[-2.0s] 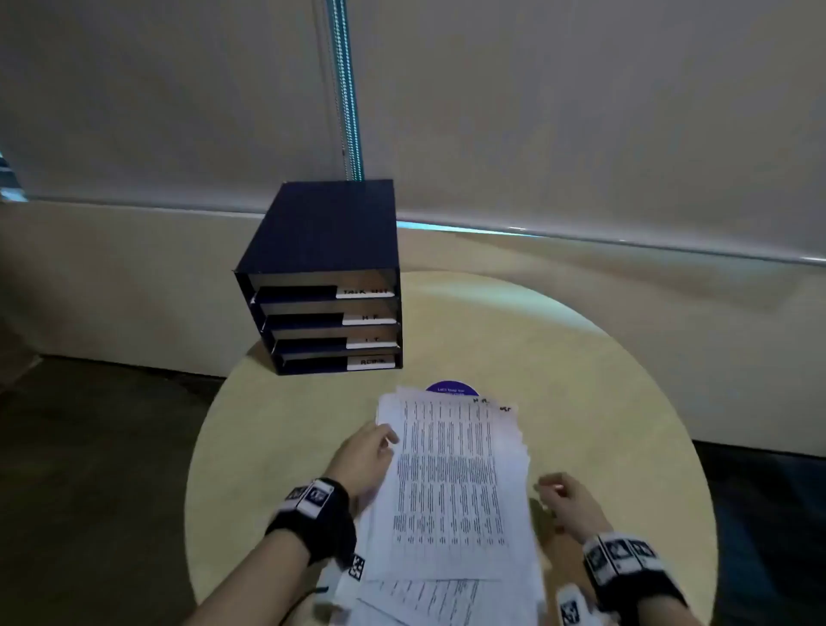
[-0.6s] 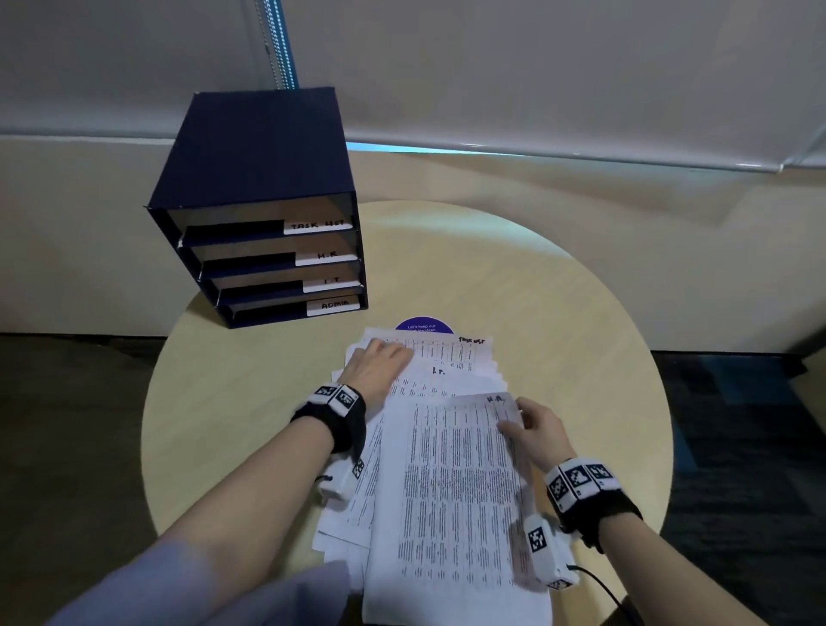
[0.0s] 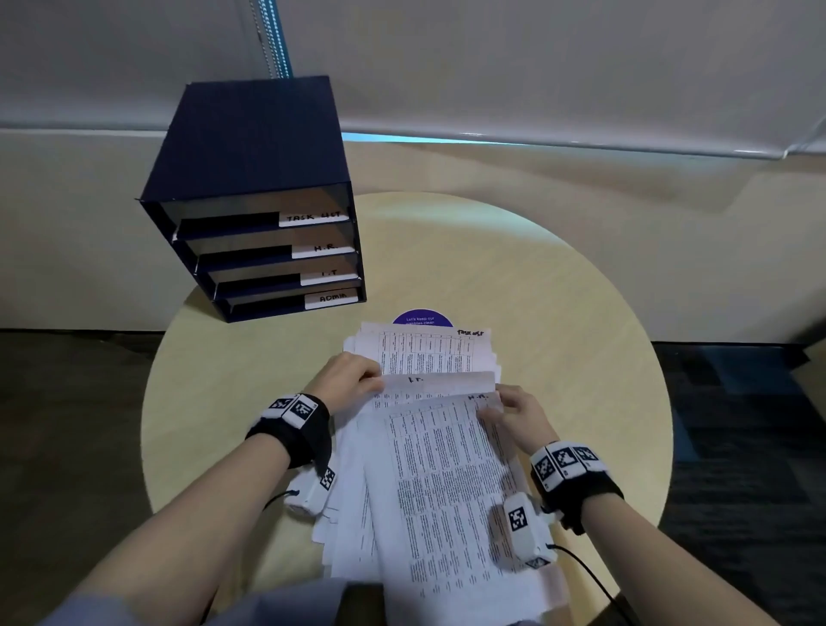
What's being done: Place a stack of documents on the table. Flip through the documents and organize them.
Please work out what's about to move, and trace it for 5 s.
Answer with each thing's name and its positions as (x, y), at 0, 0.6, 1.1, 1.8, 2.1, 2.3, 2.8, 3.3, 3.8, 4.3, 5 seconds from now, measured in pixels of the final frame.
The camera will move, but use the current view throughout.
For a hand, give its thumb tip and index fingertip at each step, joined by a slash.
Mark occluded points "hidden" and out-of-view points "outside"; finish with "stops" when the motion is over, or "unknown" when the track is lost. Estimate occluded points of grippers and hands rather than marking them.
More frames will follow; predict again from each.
stack of printed documents: (416, 452) (415, 446) (419, 452) (415, 452) (417, 452) (418, 454) (415, 457) (420, 476) (419, 464) stops
printed sheet marked H.R.: (461, 506) (439, 478) (459, 500) (460, 486) (462, 487) (465, 492) (460, 487) (460, 500) hidden hidden hidden
printed sheet marked H.R.: hidden hidden hidden (432, 354) (429, 354) (427, 356) (402, 348) (356, 383) (436, 478) (446, 486) (451, 486)
left hand: (381, 383)/(363, 393) (394, 349)/(397, 347) (394, 358)/(393, 350) (396, 365)/(393, 371) (383, 349)/(387, 336) (385, 351)/(378, 354) (343, 314)/(357, 305) (273, 330)/(282, 337) (371, 396)/(369, 386) (378, 357)/(382, 346) (388, 372)/(395, 375)
right hand: (481, 407)/(481, 398) (485, 390)/(482, 387) (500, 403)/(493, 415) (485, 389)/(485, 385) (487, 393)/(484, 397) (490, 390)/(484, 396) (488, 395)/(486, 402) (484, 399)/(483, 408) (471, 382)/(470, 395) (478, 410)/(477, 413) (474, 404)/(470, 394)

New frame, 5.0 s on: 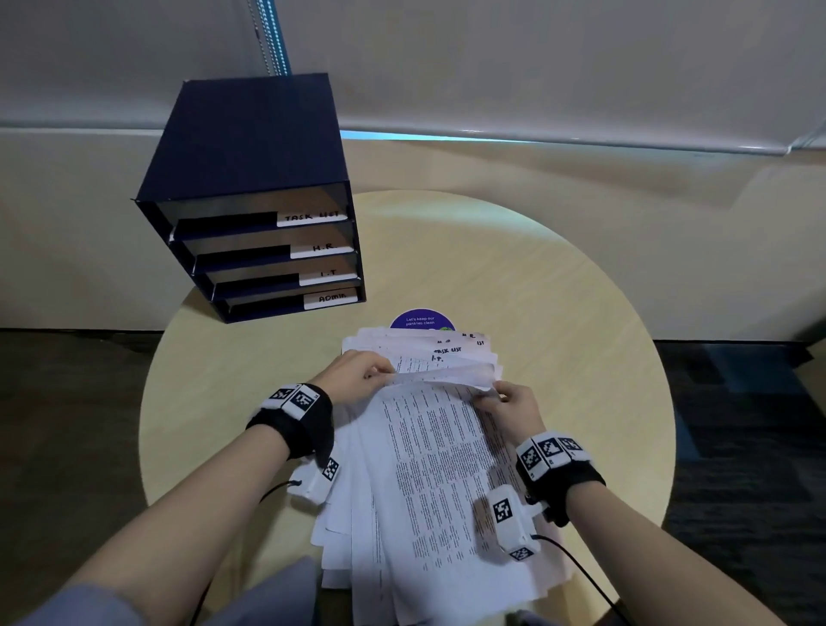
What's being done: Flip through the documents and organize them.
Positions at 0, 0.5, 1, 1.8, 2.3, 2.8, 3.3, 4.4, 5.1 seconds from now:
stack of printed documents: (419, 462) (426, 464) (419, 462) (420, 463) (423, 463) (417, 471) (421, 472) (423, 460) (426, 489)
printed sheet marked H.R.: (452, 488) (457, 498) (450, 492) (455, 491) (458, 498) (449, 511) (452, 511) (453, 481) (457, 493)
printed sheet marked H.R.: hidden hidden hidden hidden hidden hidden hidden (415, 345) (347, 340)
left hand: (388, 373)/(394, 376) (398, 355)/(389, 357) (368, 384)/(364, 392) (382, 375)/(387, 378) (365, 354)/(371, 336) (353, 382)/(352, 380) (341, 352)/(353, 355) (367, 348)/(357, 354) (269, 270)/(262, 283)
right hand: (475, 406)/(471, 396) (492, 413)/(486, 409) (472, 406)/(471, 405) (477, 404)/(476, 392) (501, 412)/(477, 403) (472, 421)/(460, 420) (464, 417)/(469, 415) (482, 399)/(479, 391) (494, 405)/(484, 409)

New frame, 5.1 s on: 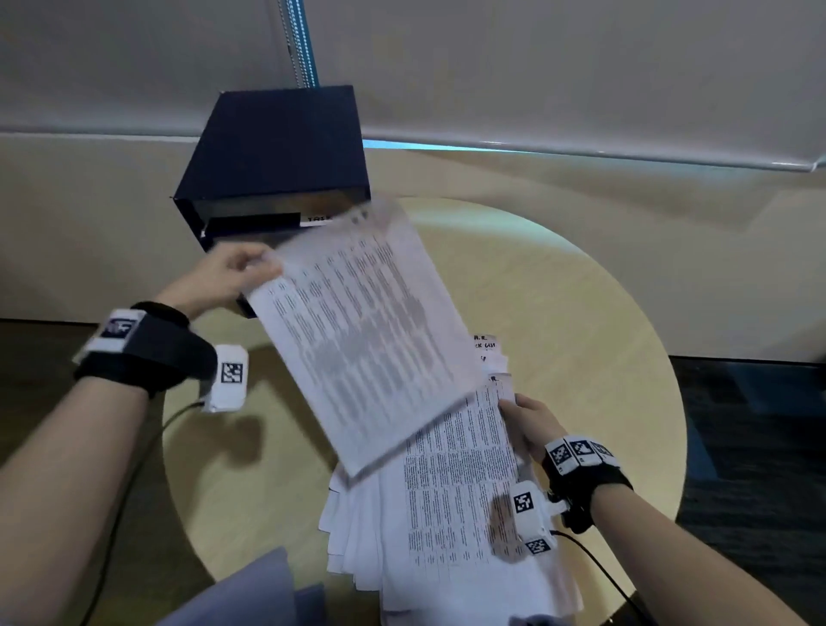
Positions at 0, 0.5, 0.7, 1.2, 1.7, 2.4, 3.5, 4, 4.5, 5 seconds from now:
stack of printed documents: (432, 484) (432, 459) stops
printed sheet marked H.R.: (361, 333) (443, 493) (440, 498) (441, 497) (444, 490) (448, 493) (447, 495) (447, 492) (458, 489) (460, 493)
left hand: (293, 263)/(285, 276) (408, 387)/(401, 399) (381, 345)/(383, 350) (386, 359)/(379, 363) (391, 373)/(396, 378) (386, 348)/(382, 353) (355, 380)/(351, 361) (384, 366)/(389, 368) (408, 357)/(408, 364) (384, 338)/(388, 346)
right hand: (502, 405)/(492, 409) (481, 414)/(480, 412) (487, 426)/(482, 420) (490, 428)/(484, 426) (490, 418)/(485, 411) (494, 419)/(487, 413) (487, 420)/(476, 413) (481, 412)/(483, 394) (494, 411)/(499, 401) (490, 418)/(485, 409)

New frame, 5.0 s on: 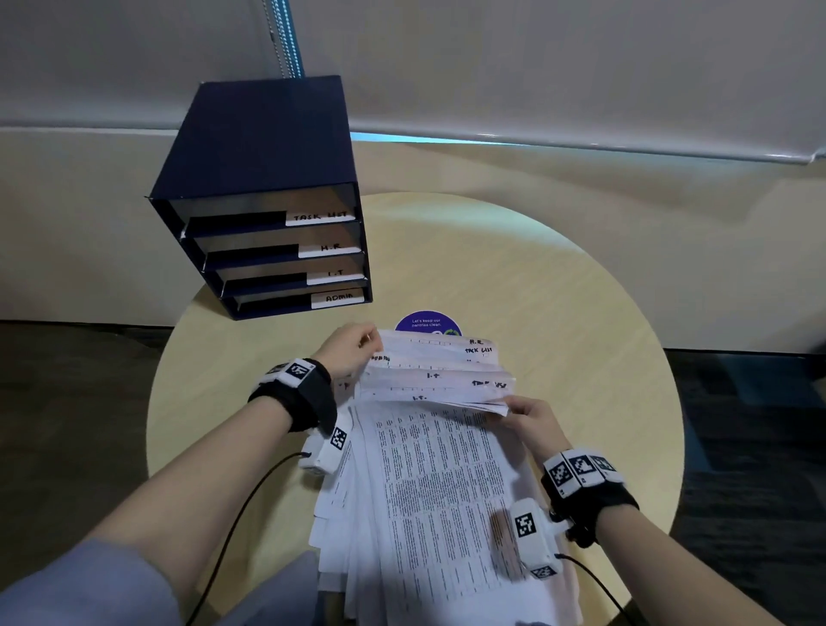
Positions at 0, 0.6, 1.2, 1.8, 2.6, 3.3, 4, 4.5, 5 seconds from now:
stack of printed documents: (426, 471) (428, 476) (429, 512) (427, 473) (425, 477) (426, 479) (426, 483) (420, 489) (418, 489)
printed sheet marked H.R.: (454, 501) (452, 501) (456, 533) hidden hidden hidden hidden hidden hidden
printed sheet marked H.R.: hidden (403, 346) (362, 414) (426, 502) (431, 502) (432, 513) (433, 511) (429, 519) (427, 521)
left hand: (376, 340)/(379, 349) (354, 322)/(359, 323) (281, 325)/(282, 315) (369, 352)/(365, 370) (391, 375)/(394, 380) (373, 382)/(367, 369) (375, 366)/(373, 369) (369, 385)/(372, 403) (338, 389)/(345, 391)
right hand: (485, 422)/(480, 414) (488, 417)/(483, 413) (487, 414)/(492, 422) (488, 428)/(481, 425) (497, 420)/(499, 404) (503, 438)/(490, 432) (497, 436)/(487, 427) (492, 437)/(480, 429) (490, 437)/(481, 431)

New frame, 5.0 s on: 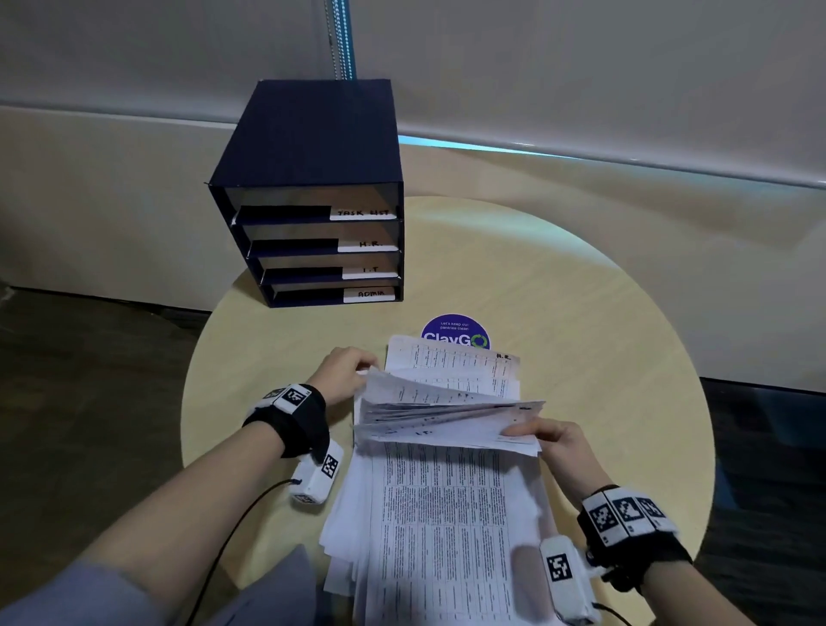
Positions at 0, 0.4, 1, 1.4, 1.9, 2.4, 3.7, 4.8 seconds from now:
stack of printed documents: (439, 488) (438, 490) (444, 488) (445, 488) (443, 510) (447, 499) (446, 480) (439, 480)
printed sheet marked H.R.: (453, 365) (453, 365) (470, 368) (466, 348) (382, 326) (462, 503) (459, 506) (461, 496)
left hand: (367, 382)/(374, 385) (402, 414)/(404, 417) (422, 357)/(421, 350) (413, 316)/(412, 314) (289, 259)/(297, 268) (404, 404)/(400, 398) (390, 344)/(379, 356) (396, 376)/(399, 389)
right hand: (514, 444)/(506, 436) (507, 443)/(499, 432) (518, 449)/(510, 439) (512, 435)/(508, 432) (516, 428)/(515, 437) (505, 432)/(504, 429) (509, 443)/(509, 442) (492, 422)/(488, 419)

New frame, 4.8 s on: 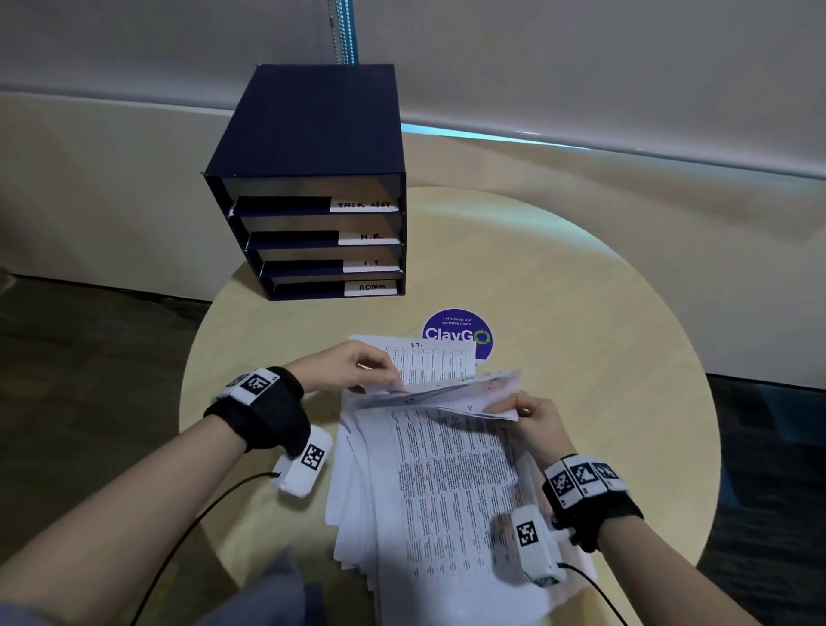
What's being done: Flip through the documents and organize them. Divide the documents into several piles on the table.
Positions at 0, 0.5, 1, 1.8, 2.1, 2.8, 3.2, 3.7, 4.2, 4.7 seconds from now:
printed sheet marked H.R.: (461, 497) (466, 504) (463, 501) (455, 510) (455, 511) (456, 505) (462, 481) (475, 252) (472, 277) (295, 283)
left hand: (396, 374)/(399, 386) (366, 347)/(362, 353) (377, 397)/(383, 400) (391, 394)/(367, 421) (343, 389)/(344, 382) (354, 357)/(348, 364) (349, 325)/(359, 324) (413, 252)/(410, 235) (425, 290)/(412, 281) (232, 306)/(241, 286)
right hand: (493, 421)/(489, 418) (501, 425)/(488, 420) (488, 422)/(490, 415) (487, 423)/(476, 421) (484, 426)/(479, 424) (481, 427)/(482, 420) (503, 389)/(495, 379) (533, 223)/(542, 232) (522, 290)/(518, 279) (489, 413)/(502, 387)

